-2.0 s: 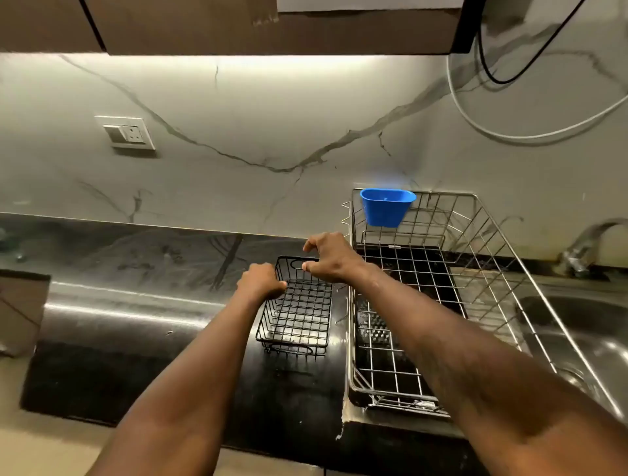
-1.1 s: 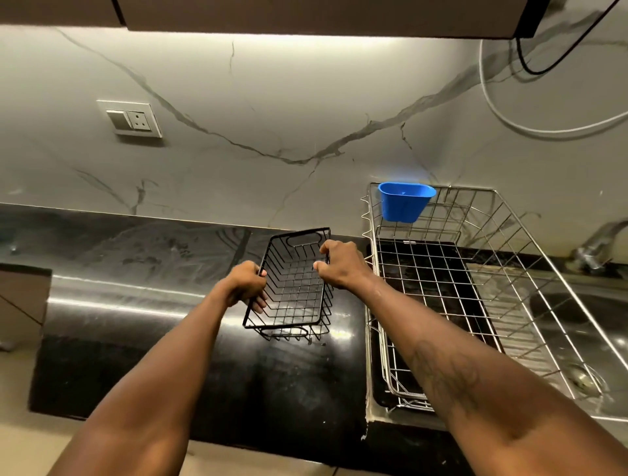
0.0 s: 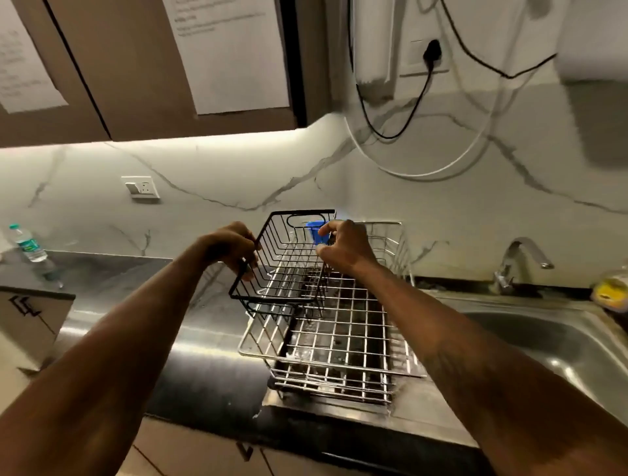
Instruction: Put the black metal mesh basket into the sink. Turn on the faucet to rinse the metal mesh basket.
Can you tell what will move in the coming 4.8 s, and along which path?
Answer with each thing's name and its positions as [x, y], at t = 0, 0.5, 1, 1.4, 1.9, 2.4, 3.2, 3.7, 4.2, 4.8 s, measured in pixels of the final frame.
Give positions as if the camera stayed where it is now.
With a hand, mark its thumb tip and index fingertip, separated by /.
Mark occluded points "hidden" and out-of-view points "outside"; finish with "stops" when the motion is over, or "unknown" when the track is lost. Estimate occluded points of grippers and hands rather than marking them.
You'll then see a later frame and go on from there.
black wire mesh basket: [286, 261] [430, 274] [519, 308] [534, 338] [535, 357] [524, 383] [529, 381] [530, 381] [532, 390] [530, 393]
left hand: [246, 258]/[254, 254] [395, 272]/[390, 268] [464, 300]/[468, 303] [488, 331]/[488, 336] [500, 355]/[491, 351] [490, 384]/[487, 378] [517, 281]/[514, 290] [497, 296]/[494, 309] [488, 358]/[494, 362] [493, 357]/[495, 362]
right hand: [322, 252]/[320, 239] [478, 264]/[466, 250] [553, 297]/[544, 285] [572, 330]/[561, 321] [572, 359]/[556, 347] [561, 383]/[543, 369] [551, 359]/[546, 357] [543, 352]/[539, 351] [511, 344]/[512, 341] [512, 341]/[509, 342]

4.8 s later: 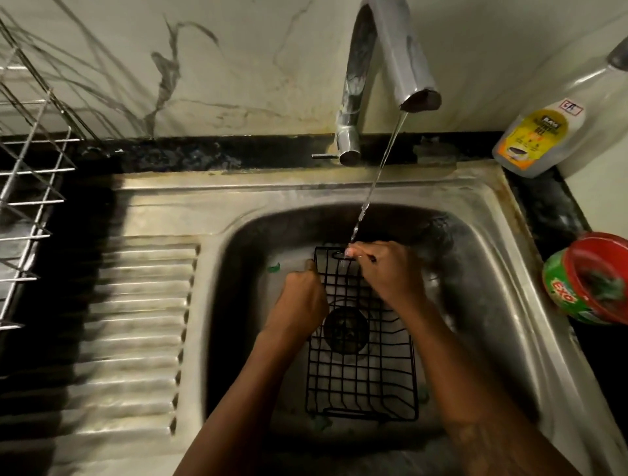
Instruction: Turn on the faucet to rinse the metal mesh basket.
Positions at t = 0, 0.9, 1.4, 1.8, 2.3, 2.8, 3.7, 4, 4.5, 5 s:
black wire mesh basket: [361, 336] [356, 334] [358, 341] [361, 339] [366, 337] [366, 335] [384, 322] [384, 320] [370, 312] [350, 308]
left hand: [317, 284]/[320, 290] [312, 286]/[311, 291] [317, 289]/[318, 293] [320, 291]/[320, 295] [323, 293]/[320, 294] [320, 294]/[319, 299] [320, 271]/[310, 268] [320, 287]/[324, 270] [307, 291]/[308, 293] [275, 282]/[277, 288]
right hand: [353, 248]/[351, 246] [326, 250]/[320, 249] [322, 254]/[320, 258] [355, 266]/[343, 260] [340, 282]/[342, 284] [341, 277]/[340, 280] [328, 287]/[322, 292] [326, 263]/[324, 261] [357, 262]/[347, 254] [362, 259]/[351, 251]

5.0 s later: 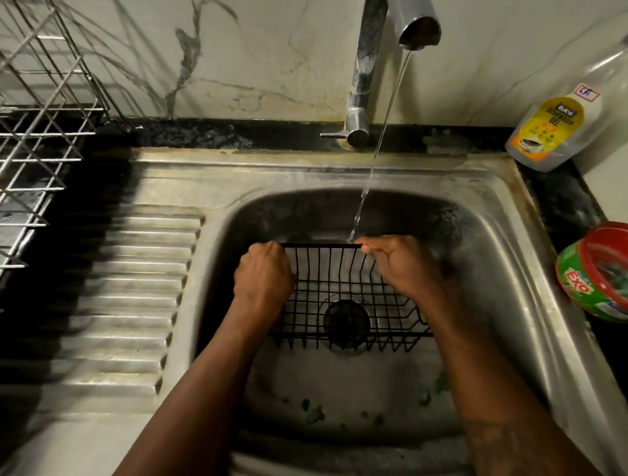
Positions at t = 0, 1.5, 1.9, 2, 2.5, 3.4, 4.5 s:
black wire mesh basket: [351, 294] [390, 302] [385, 300] [386, 292] [370, 287] [375, 293] [369, 291]
left hand: [277, 261]/[278, 267] [318, 274]/[321, 277] [314, 276]/[317, 282] [313, 269]/[316, 278] [307, 276]/[305, 279] [300, 269]/[296, 277] [286, 270]/[287, 277]
right hand: [366, 246]/[356, 239] [331, 247]/[326, 246] [353, 252]/[339, 243] [333, 256]/[321, 252] [352, 266]/[355, 267] [310, 278]/[299, 279] [308, 268]/[316, 274]

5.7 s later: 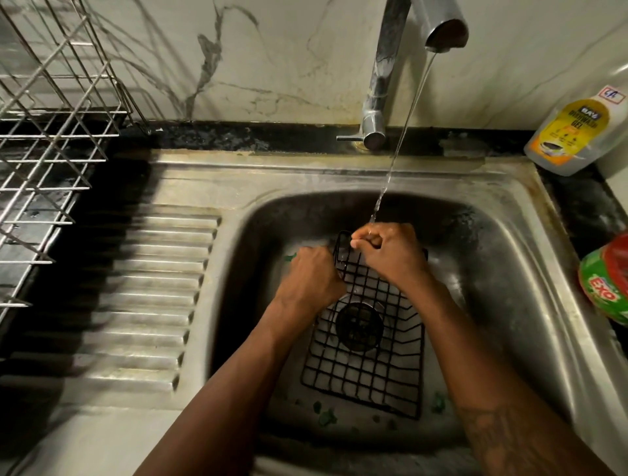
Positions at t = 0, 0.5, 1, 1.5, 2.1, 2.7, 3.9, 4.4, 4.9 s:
black wire mesh basket: [371, 324] [385, 342] [371, 323] [377, 327] [380, 328] [380, 329] [376, 316] [376, 317] [369, 316]
left hand: [334, 279]/[331, 274] [344, 302]/[345, 275] [329, 292]/[323, 271] [331, 293]/[325, 266] [334, 294]/[331, 269] [342, 293]/[336, 273] [333, 285]/[326, 271] [333, 288]/[325, 274] [323, 288]/[321, 276]
right hand: [352, 242]/[350, 236] [373, 253]/[366, 246] [392, 241]/[382, 236] [395, 244]/[377, 236] [361, 247]/[350, 241] [345, 274]/[341, 272] [328, 262]/[329, 250] [369, 243]/[359, 231] [367, 257]/[359, 246]

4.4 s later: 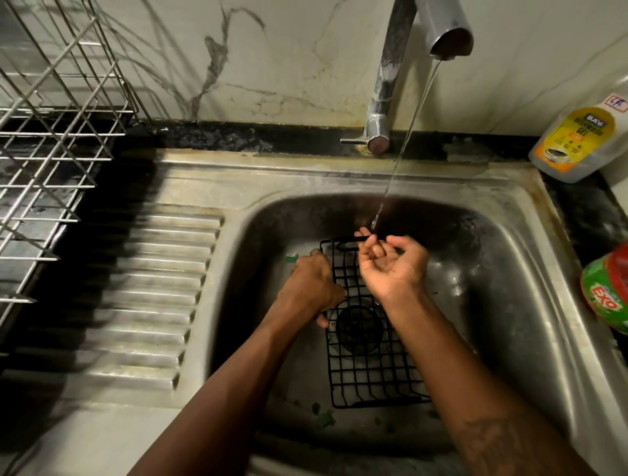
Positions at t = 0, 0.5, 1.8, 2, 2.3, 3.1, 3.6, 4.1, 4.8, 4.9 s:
black wire mesh basket: [376, 320] [369, 319] [401, 297] [399, 298] [382, 295] [348, 296] [352, 303] [385, 302] [357, 292] [354, 297]
left hand: [333, 291]/[326, 276] [324, 290]/[321, 278] [329, 280]/[330, 272] [327, 276]/[329, 274] [314, 273]/[319, 273] [279, 258]/[284, 262] [288, 258]/[292, 259] [317, 277]/[320, 278] [281, 257]/[287, 259] [282, 258]/[289, 262]
right hand: [371, 246]/[361, 233] [368, 260]/[361, 249] [345, 254]/[336, 248] [347, 253]/[332, 244] [362, 248]/[352, 243] [361, 252]/[338, 239] [366, 257]/[352, 246] [381, 252]/[372, 246] [401, 254]/[373, 236] [374, 258]/[346, 239]

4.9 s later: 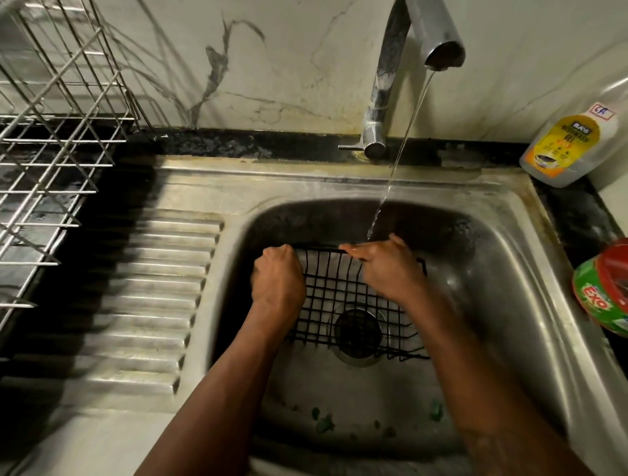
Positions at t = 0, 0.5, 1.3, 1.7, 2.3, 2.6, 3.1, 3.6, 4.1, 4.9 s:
black wire mesh basket: [353, 300] [380, 295] [394, 300] [363, 294] [352, 296] [355, 289] [389, 283] [402, 283] [389, 282] [349, 280]
left hand: [281, 262]/[288, 266] [312, 277]/[313, 283] [324, 281]/[322, 287] [288, 268]/[299, 280] [281, 263]/[289, 276] [284, 264]/[293, 269] [321, 270]/[322, 254] [338, 274]/[329, 251] [324, 274]/[319, 255] [282, 270]/[285, 269]
right hand: [372, 262]/[344, 243] [365, 254]/[360, 248] [349, 279]/[356, 282] [366, 267]/[375, 273] [348, 272]/[353, 275] [362, 248]/[368, 252] [347, 261]/[341, 254] [345, 264]/[338, 258] [350, 278]/[340, 283] [357, 264]/[352, 264]

